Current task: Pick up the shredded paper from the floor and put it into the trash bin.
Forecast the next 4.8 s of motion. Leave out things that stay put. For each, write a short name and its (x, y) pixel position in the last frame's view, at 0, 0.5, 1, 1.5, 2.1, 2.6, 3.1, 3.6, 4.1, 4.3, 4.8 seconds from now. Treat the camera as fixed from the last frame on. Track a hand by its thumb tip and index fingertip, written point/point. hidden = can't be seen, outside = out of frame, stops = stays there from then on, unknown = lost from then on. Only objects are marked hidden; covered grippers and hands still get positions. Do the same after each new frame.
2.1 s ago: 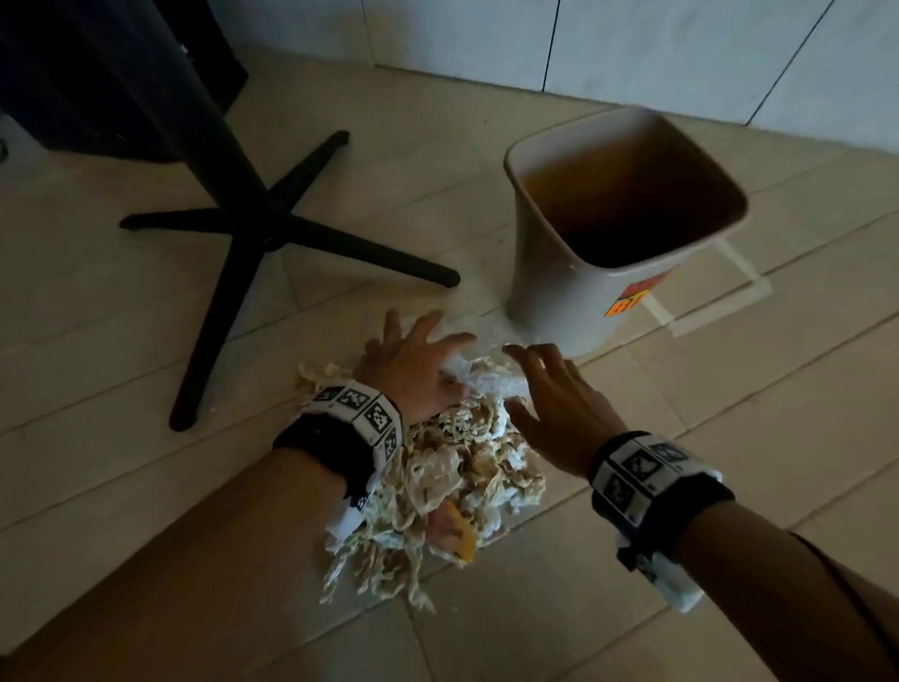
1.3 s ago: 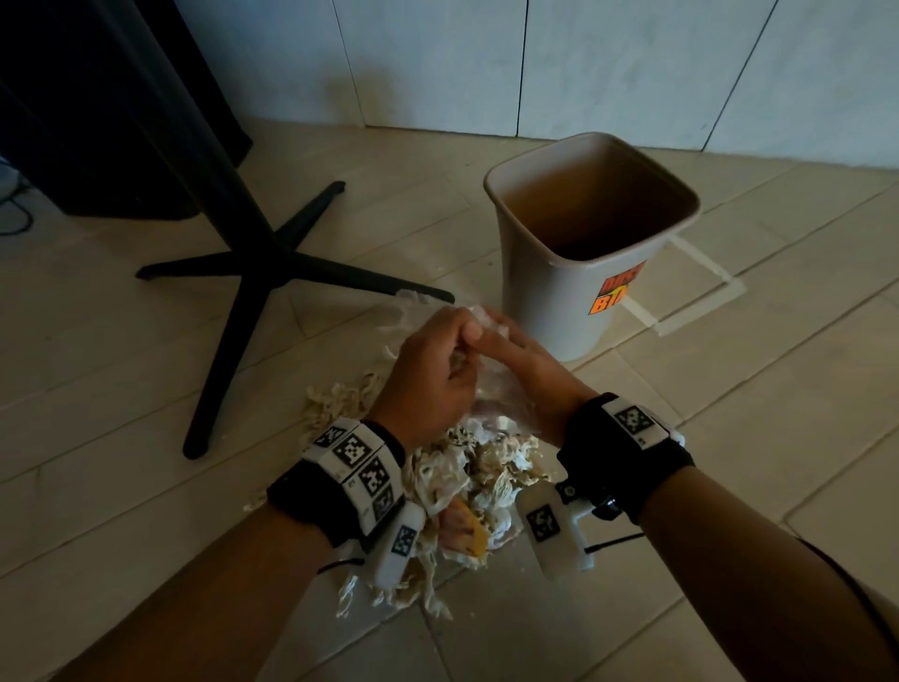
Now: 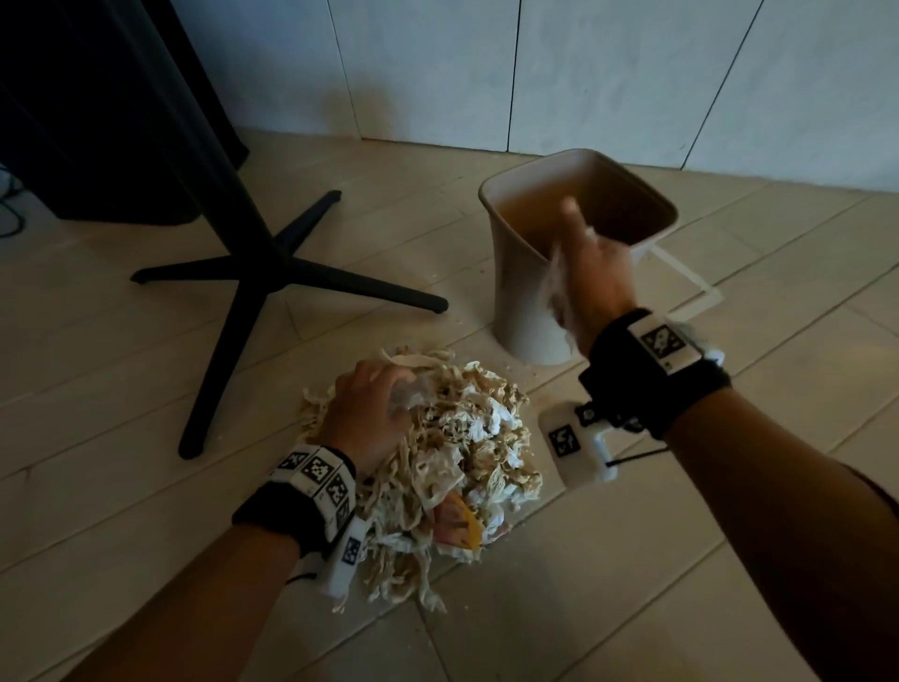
clear plastic film: (558, 288) (558, 210) (540, 214) hidden hidden hidden hidden hidden hidden hidden hidden
clear plastic film: (410, 394) (406, 401) (415, 347) (469, 256) (529, 349) (481, 324) (548, 220) (518, 224) (497, 187) hidden hidden
clump of shredded paper: hidden hidden hidden hidden hidden hidden hidden (438, 431) (427, 379) (430, 377) (437, 303)
left hand: (411, 406)/(413, 376) (384, 445)/(413, 404) (388, 391)/(377, 394) (422, 239)/(429, 250) (534, 381)/(535, 335) (505, 317)/(488, 288) (459, 441)/(485, 388) (431, 450)/(445, 425) (418, 395)/(424, 360) (421, 394)/(427, 357) (436, 311)/(428, 273)
right hand: (564, 194)/(545, 238) (567, 201)/(569, 144) (524, 230)/(548, 176) (472, 224)/(468, 209) (518, 266)/(499, 301) (484, 281)/(465, 291) (535, 169)/(543, 188) (504, 233)/(520, 191) (507, 220)/(515, 189) (519, 232)/(536, 262) (447, 258)/(451, 241)

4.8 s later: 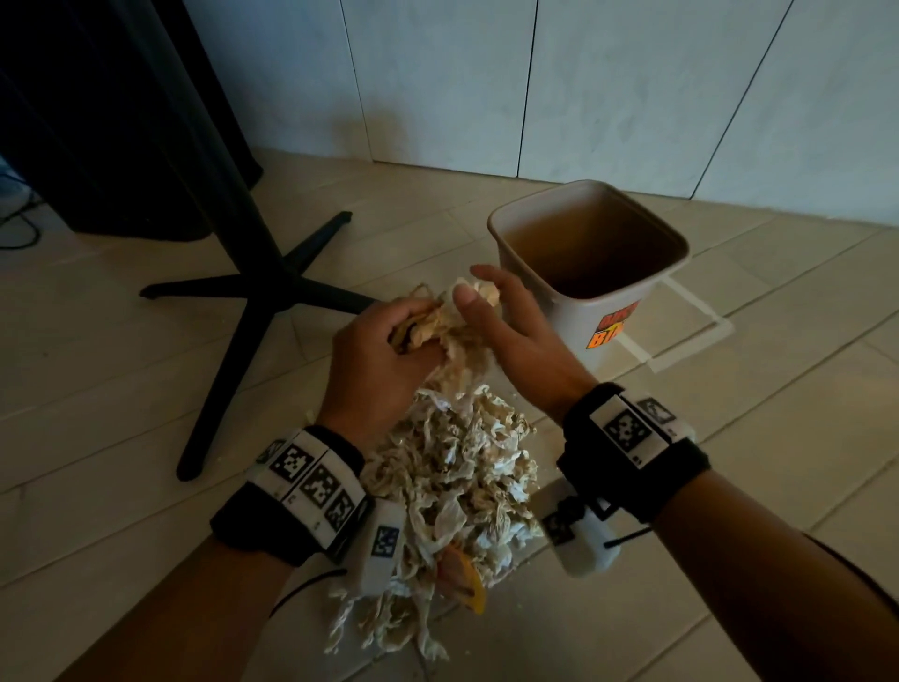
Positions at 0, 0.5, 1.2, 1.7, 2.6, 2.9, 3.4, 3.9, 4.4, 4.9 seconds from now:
clump of shredded paper: (447, 335) (499, 368) (553, 232) (551, 228) hidden hidden hidden hidden hidden hidden
clump of shredded paper: hidden hidden hidden (491, 426) (438, 373) (462, 396) (493, 404) (489, 391) (555, 308) (598, 220)
left hand: (445, 343)/(438, 304) (513, 408)/(487, 332) (464, 449)/(464, 409) (483, 457)/(495, 408) (441, 376)/(438, 351) (473, 377)/(467, 345) (509, 457)/(477, 370) (486, 418)/(477, 404) (456, 385)/(444, 357) (468, 413)/(460, 382)
right hand: (459, 292)/(463, 272) (486, 361)/(475, 364) (526, 200)/(532, 246) (549, 233)/(578, 212) (455, 309)/(465, 286) (440, 335)/(427, 349) (492, 358)/(484, 363) (453, 376)/(457, 386) (533, 289)/(541, 273) (561, 202)/(602, 173)

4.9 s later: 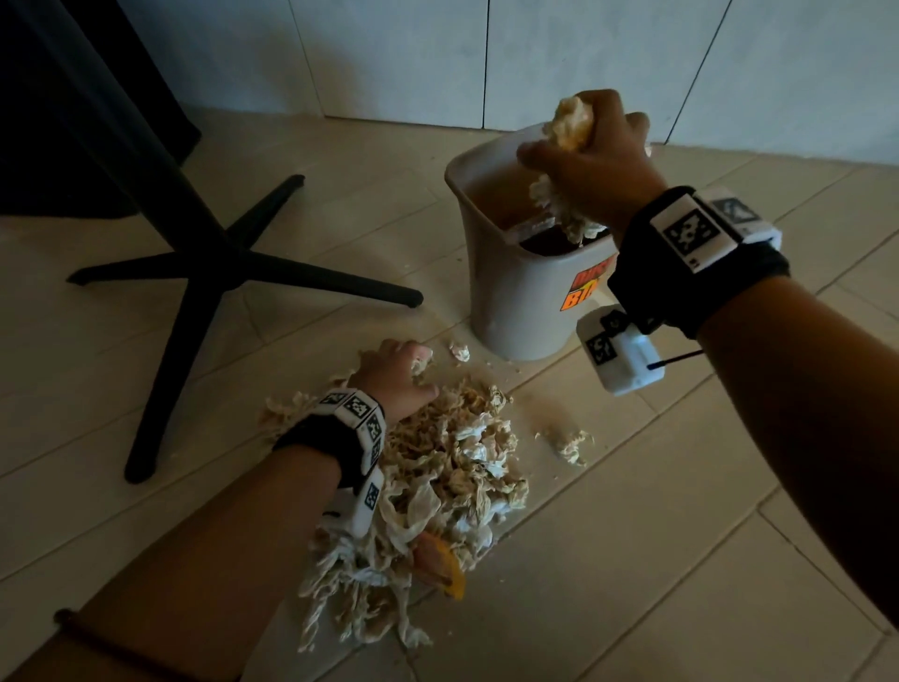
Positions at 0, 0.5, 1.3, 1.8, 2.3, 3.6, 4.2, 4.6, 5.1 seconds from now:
clump of shredded paper: (566, 162) (524, 198) hidden hidden hidden hidden hidden hidden hidden
small white paper scrap: (459, 350) (459, 350) (459, 350) (459, 350) (459, 350) (459, 350) (477, 374) hidden hidden
left hand: (438, 388)/(429, 355) (499, 407)/(476, 356) (457, 407)/(454, 384) (476, 393)/(468, 373) (474, 433)/(455, 380) (454, 399)/(451, 377) (492, 391)/(486, 364) (571, 479)/(588, 449) (479, 506)/(497, 497)
right hand: (523, 142)/(569, 106) (505, 206)/(533, 151) (484, 311)/(488, 292) (482, 335)/(421, 379) (453, 343)/(442, 373) (506, 209)/(523, 176) (509, 214)/(519, 182) (528, 221)/(523, 195) (523, 312)/(508, 290)

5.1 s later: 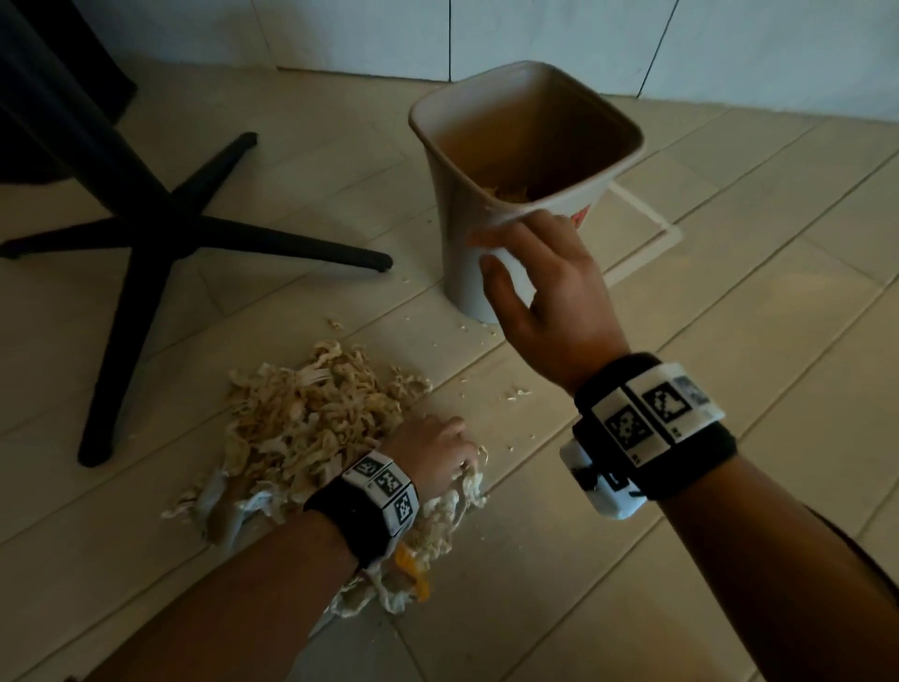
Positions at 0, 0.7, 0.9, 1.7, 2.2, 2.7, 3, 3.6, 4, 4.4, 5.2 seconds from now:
clump of shredded paper: (464, 464) (425, 370) (431, 387) (434, 397) (434, 392) (463, 357) (473, 332) (475, 324) (507, 140) (540, 112) hidden
clump of shredded paper: hidden hidden hidden hidden hidden hidden hidden hidden hidden (308, 370) (322, 350)
left hand: (457, 469)/(475, 459) (437, 350)/(431, 319) (453, 382)/(447, 349) (451, 438)/(411, 354) (433, 400)/(420, 416) (467, 413)/(445, 355) (472, 386)/(461, 402) (472, 339)/(429, 292) (374, 340)/(354, 321) (332, 394)/(295, 343) (334, 352)/(324, 332)
right hand: (493, 261)/(477, 238) (460, 325)/(384, 358) (441, 315)/(385, 362) (420, 337)/(414, 364) (408, 336)/(410, 353) (436, 287)/(439, 316) (445, 260)/(445, 295) (432, 329)/(436, 301) (495, 128)/(495, 102) (505, 88)/(541, 58) (378, 224)/(379, 205)

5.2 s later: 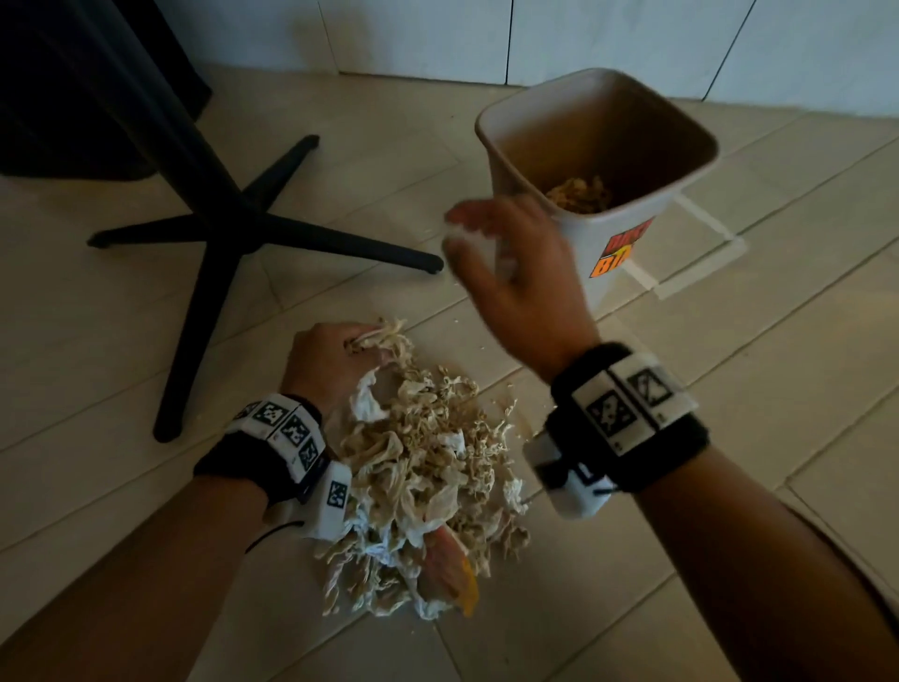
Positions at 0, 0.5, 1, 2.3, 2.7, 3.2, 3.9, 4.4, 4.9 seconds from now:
clump of shredded paper: (379, 349) (460, 334) (506, 366) (550, 174) hidden hidden hidden hidden hidden
clump of shredded paper: hidden hidden hidden (452, 344) (459, 413) (423, 401) (479, 378) (513, 301) (578, 139)
left hand: (391, 351)/(382, 331) (482, 337)/(469, 306) (505, 386)/(489, 311) (466, 357)/(447, 319) (462, 430)/(458, 389) (428, 385)/(428, 373) (489, 401)/(468, 357) (405, 421)/(389, 391) (435, 470)/(420, 417)
right hand: (451, 233)/(451, 214) (496, 292)/(432, 327) (486, 359)/(482, 319) (540, 170)/(568, 163) (541, 147)/(547, 138) (450, 321)/(453, 300) (462, 329)/(434, 363) (498, 204)/(484, 237) (524, 64)/(532, 108)

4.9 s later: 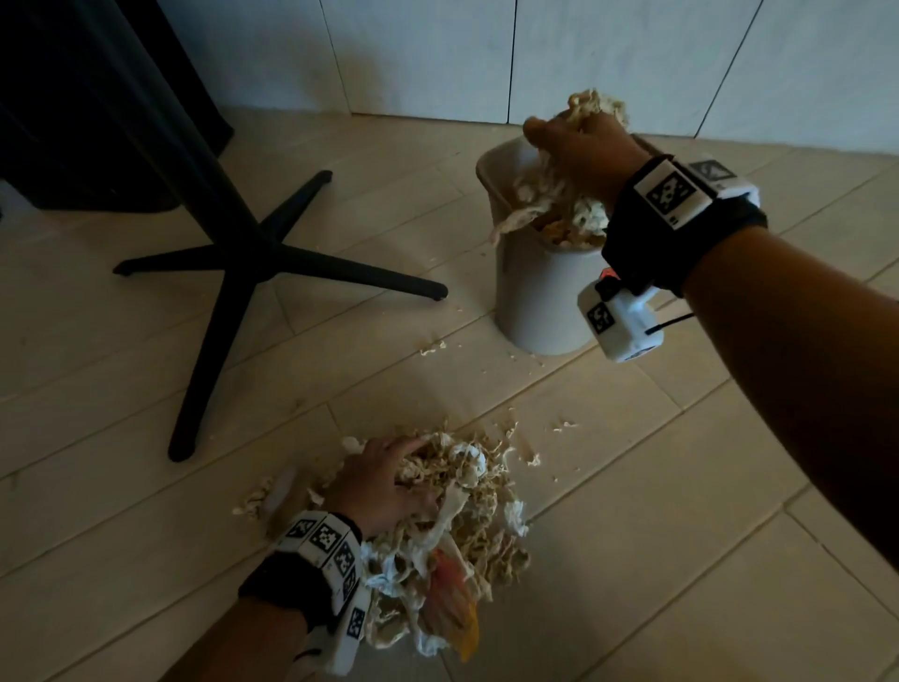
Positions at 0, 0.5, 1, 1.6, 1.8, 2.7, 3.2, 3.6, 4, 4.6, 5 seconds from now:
clump of shredded paper: (569, 183) (575, 164) hidden hidden hidden hidden hidden hidden hidden hidden hidden
shredded paper clump with red wrapper: hidden (417, 472) (399, 389) (457, 385) (459, 391) (493, 391) (514, 378) (498, 395) (505, 392) (589, 154) (587, 145)
left hand: (438, 491)/(424, 439) (410, 481)/(415, 456) (400, 390)/(400, 369) (488, 413)/(462, 381) (490, 433)/(468, 397) (489, 398)/(468, 345) (485, 449)/(488, 449) (482, 383)/(470, 371) (502, 378)/(474, 343) (463, 378)/(456, 353) (415, 408)/(410, 392)
right hand: (519, 118)/(527, 155) (523, 196)/(532, 172) (432, 351)/(449, 341) (468, 346)/(434, 368) (468, 358)/(448, 377) (475, 360)/(494, 354) (512, 327)/(505, 313) (491, 356)/(491, 343) (487, 373)/(489, 357) (590, 129)/(591, 98) (548, 141)/(583, 116)

